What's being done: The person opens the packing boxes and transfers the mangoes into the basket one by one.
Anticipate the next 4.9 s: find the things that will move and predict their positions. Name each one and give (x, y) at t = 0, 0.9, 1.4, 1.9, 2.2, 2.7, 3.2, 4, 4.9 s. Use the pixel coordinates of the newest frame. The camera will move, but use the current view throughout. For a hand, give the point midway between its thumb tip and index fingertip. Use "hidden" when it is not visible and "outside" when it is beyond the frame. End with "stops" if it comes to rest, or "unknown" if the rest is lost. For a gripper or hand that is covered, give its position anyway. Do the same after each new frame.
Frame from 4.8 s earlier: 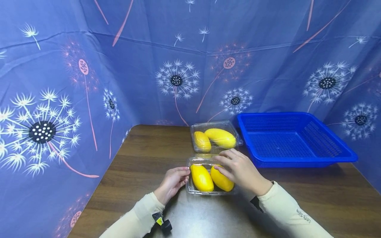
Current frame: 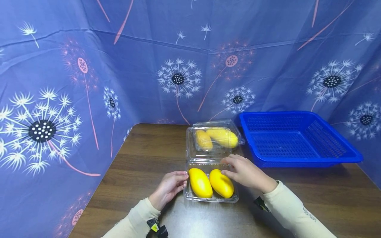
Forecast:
right hand: (225, 169) (222, 182) (223, 185) (221, 187) (220, 187) (221, 187) (220, 186) stops

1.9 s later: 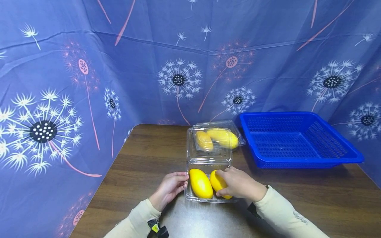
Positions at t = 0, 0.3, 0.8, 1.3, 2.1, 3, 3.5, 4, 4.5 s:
yellow mango: (221, 184) (221, 184) (220, 183) (220, 183) (220, 180) (219, 179) (218, 178) (217, 175) (220, 170)
right hand: (221, 187) (220, 188) (221, 187) (220, 187) (220, 182) (220, 184) (219, 181) (219, 178) (223, 172)

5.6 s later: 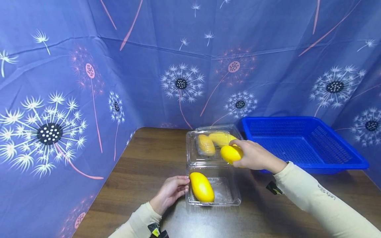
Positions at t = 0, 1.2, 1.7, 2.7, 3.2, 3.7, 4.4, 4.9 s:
yellow mango: (232, 155) (244, 141) (250, 137) (259, 132) (261, 131) (262, 130) (261, 135) (260, 138)
right hand: (235, 155) (247, 140) (254, 135) (263, 130) (264, 128) (264, 127) (262, 133) (262, 137)

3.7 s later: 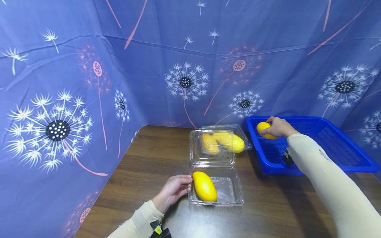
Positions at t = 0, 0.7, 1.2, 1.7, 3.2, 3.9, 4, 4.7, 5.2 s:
yellow mango: (267, 130) (266, 135) (265, 139) (264, 140) stops
right hand: (270, 128) (267, 133) (267, 137) (267, 138) (270, 132) (264, 125) (262, 125) (248, 125) (241, 130)

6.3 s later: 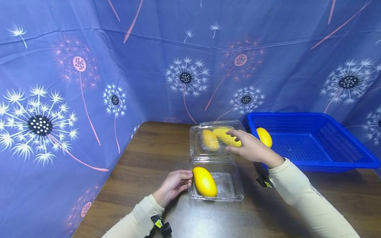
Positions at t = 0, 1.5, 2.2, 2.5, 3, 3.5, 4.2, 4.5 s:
right hand: (230, 141) (217, 160) (211, 172) (209, 176) (205, 179) stops

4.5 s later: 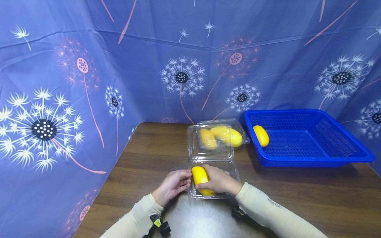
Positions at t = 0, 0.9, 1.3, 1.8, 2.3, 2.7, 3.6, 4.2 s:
yellow mango: (203, 181) (205, 181) (209, 180) (212, 176) (215, 173) (218, 170) (224, 161) (234, 152)
right hand: (202, 180) (205, 179) (208, 177) (211, 173) (215, 169) (217, 167) (224, 157) (234, 147)

